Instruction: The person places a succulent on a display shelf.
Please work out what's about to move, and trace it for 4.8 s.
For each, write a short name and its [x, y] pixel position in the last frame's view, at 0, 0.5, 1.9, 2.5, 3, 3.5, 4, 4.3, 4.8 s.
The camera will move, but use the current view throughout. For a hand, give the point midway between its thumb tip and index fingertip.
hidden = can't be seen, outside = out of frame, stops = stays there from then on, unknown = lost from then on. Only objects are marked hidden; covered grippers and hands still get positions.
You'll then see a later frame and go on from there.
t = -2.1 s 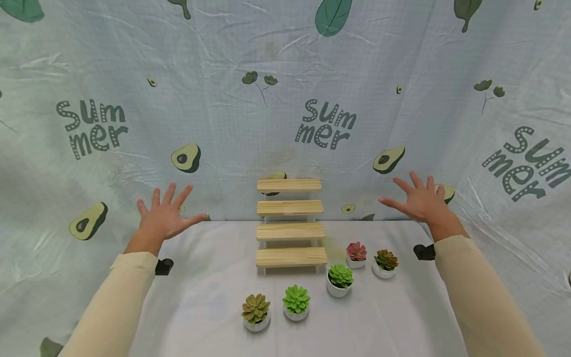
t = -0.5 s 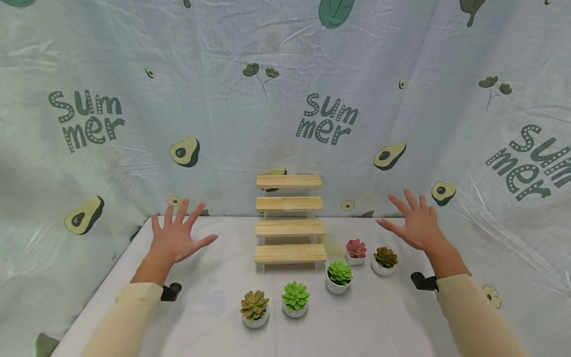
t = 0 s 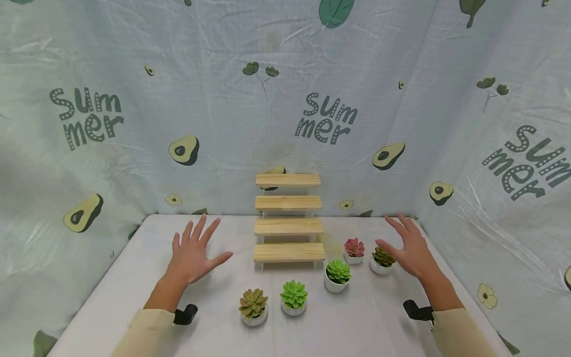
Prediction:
brown-green succulent in round white pot: [382, 260] [382, 260] [380, 260] [380, 260] [378, 254] [372, 237] [357, 221] [346, 211] [329, 194]
left hand: [221, 237] [238, 247] [254, 250] stops
right hand: [378, 230] [375, 246] [376, 260] [376, 261] [374, 254] [367, 236] [352, 222] [341, 213] [324, 197]

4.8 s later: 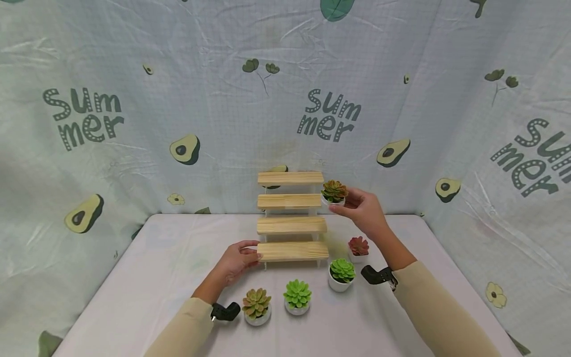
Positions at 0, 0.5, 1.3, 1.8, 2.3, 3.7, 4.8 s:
brown-green succulent in round white pot: [334, 194] [324, 190] [310, 183] [304, 176] [300, 170] [295, 168] [295, 168]
right hand: [328, 197] [319, 195] [307, 186] [301, 178] [297, 171] [291, 170] [312, 180]

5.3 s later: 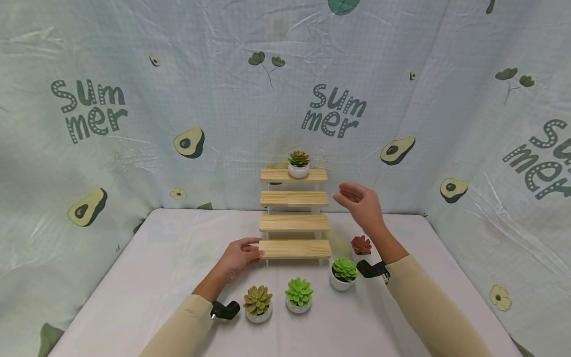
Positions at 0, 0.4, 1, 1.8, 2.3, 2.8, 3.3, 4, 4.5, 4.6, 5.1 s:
pink succulent in square white pot: [360, 248] [360, 248] [360, 248] [360, 249] [360, 249] [360, 250] [360, 250] [359, 249] [360, 246] [360, 243] [359, 236]
right hand: [332, 190] [346, 205] [356, 225] [361, 244] [359, 246] [357, 249] [357, 250] [356, 250] [356, 246] [357, 244] [357, 237]

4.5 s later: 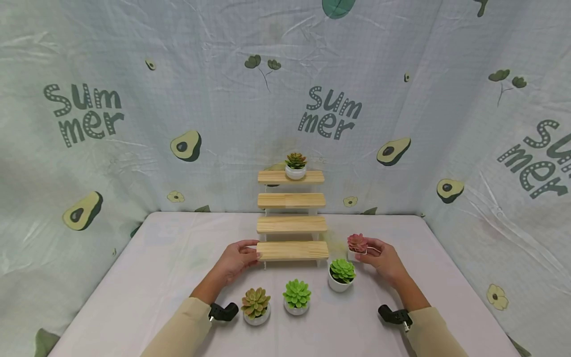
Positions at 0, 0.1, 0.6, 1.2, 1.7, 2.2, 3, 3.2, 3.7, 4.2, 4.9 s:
pink succulent in square white pot: [357, 247] [357, 244] [357, 237] [349, 229] [341, 218] [329, 209] [313, 201] [309, 198] [300, 193] [298, 192] [295, 191]
right hand: [354, 247] [354, 245] [354, 237] [346, 230] [338, 219] [326, 209] [309, 201] [306, 198] [298, 194] [295, 192] [293, 191]

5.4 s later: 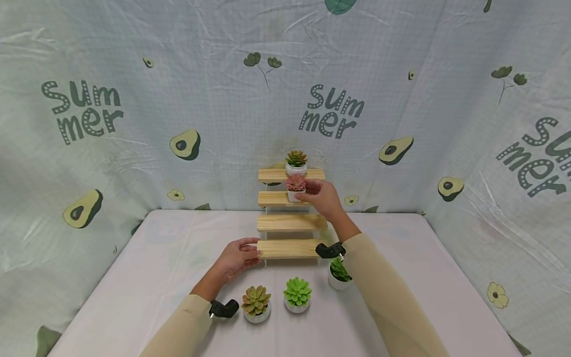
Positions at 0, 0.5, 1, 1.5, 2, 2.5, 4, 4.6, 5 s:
right hand: [293, 188] [297, 189] [309, 199] [321, 224] [331, 248] [335, 264] stops

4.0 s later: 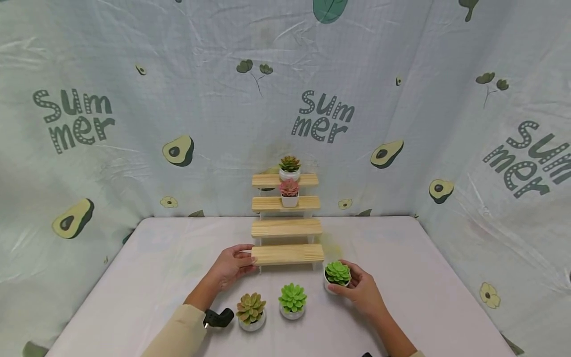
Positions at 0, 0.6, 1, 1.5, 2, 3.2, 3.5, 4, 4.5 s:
green succulent in tall round white pot: [336, 277] [337, 277] [337, 276] [336, 276] [336, 275] [325, 257] [319, 248] [311, 239] [308, 228]
right hand: [330, 271] [330, 271] [330, 270] [330, 270] [330, 269] [318, 251] [312, 243] [305, 232] [302, 224]

